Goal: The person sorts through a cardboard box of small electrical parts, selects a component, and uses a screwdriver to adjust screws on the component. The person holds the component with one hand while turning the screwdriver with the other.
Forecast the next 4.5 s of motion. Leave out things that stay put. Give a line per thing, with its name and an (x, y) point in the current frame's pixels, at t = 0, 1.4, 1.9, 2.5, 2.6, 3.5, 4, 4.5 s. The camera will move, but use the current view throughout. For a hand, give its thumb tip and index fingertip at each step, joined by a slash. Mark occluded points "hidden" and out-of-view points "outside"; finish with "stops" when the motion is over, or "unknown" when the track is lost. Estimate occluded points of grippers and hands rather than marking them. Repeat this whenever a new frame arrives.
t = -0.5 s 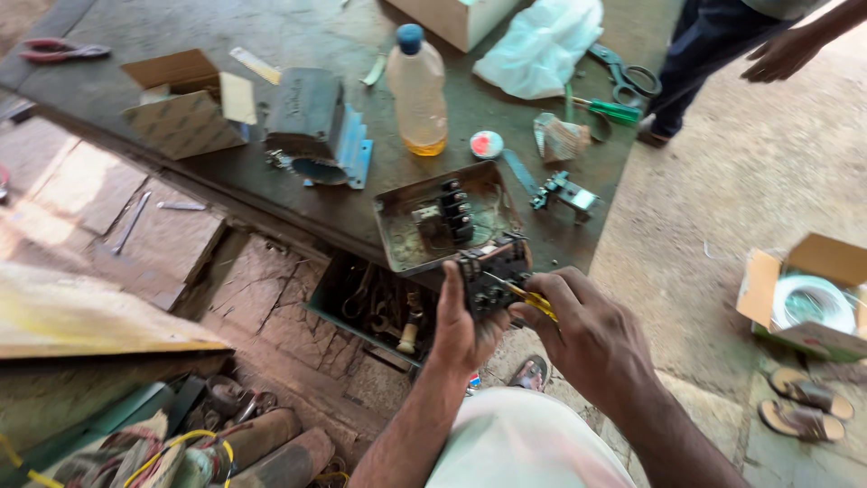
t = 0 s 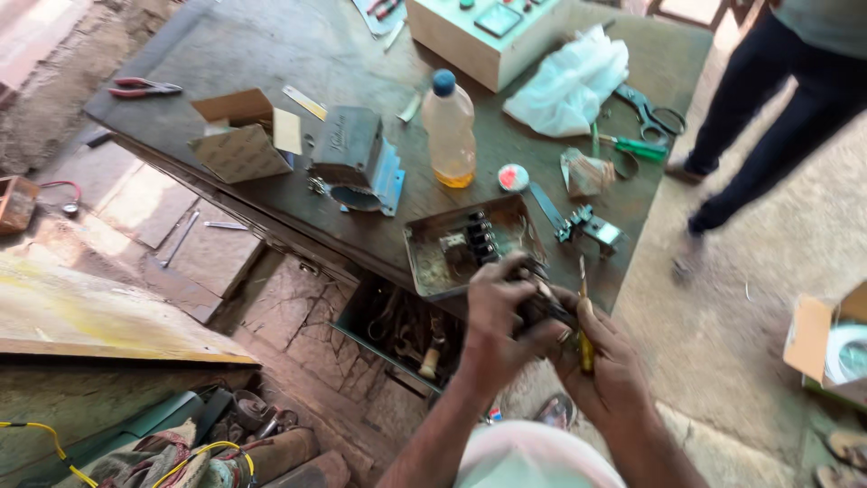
black electrical contactor block: (536, 298) (496, 297) (493, 303) (501, 305) (501, 305) (510, 321) (527, 332) (548, 371)
yellow-handled screwdriver: (585, 325) (585, 340) (619, 306) (608, 299) (613, 300) (574, 269) stops
left hand: (552, 325)/(525, 285) (515, 315)/(497, 287) (505, 317)/(494, 293) (512, 320)/(501, 297) (512, 321)/(501, 297) (550, 358)/(507, 294) (555, 377)/(529, 299) (569, 436)/(542, 312)
right hand: (591, 306)/(557, 295) (590, 316)/(565, 306) (617, 276)/(602, 268) (605, 283)/(591, 273) (610, 288)/(599, 277) (577, 304)/(576, 284) (545, 362)/(536, 344) (574, 410)/(562, 387)

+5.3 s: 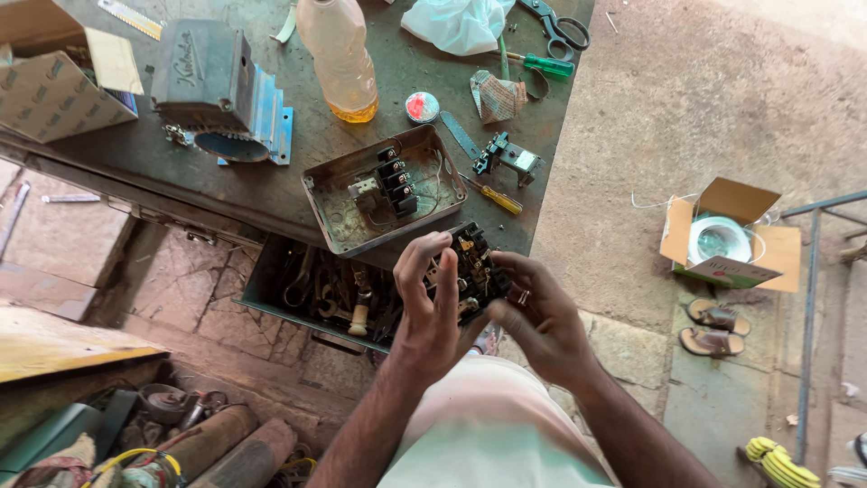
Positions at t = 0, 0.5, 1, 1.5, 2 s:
black electrical contactor block: (471, 272) (473, 316) (474, 303) (469, 306) (460, 295)
left hand: (507, 307)/(448, 255) (440, 296)/(462, 243) (447, 288)/(476, 258) (445, 280)/(476, 266) (426, 266)/(460, 255)
right hand: (496, 309)/(497, 260) (515, 312)/(494, 280) (500, 305)/(504, 290) (493, 308)/(505, 297) (505, 295)/(515, 288)

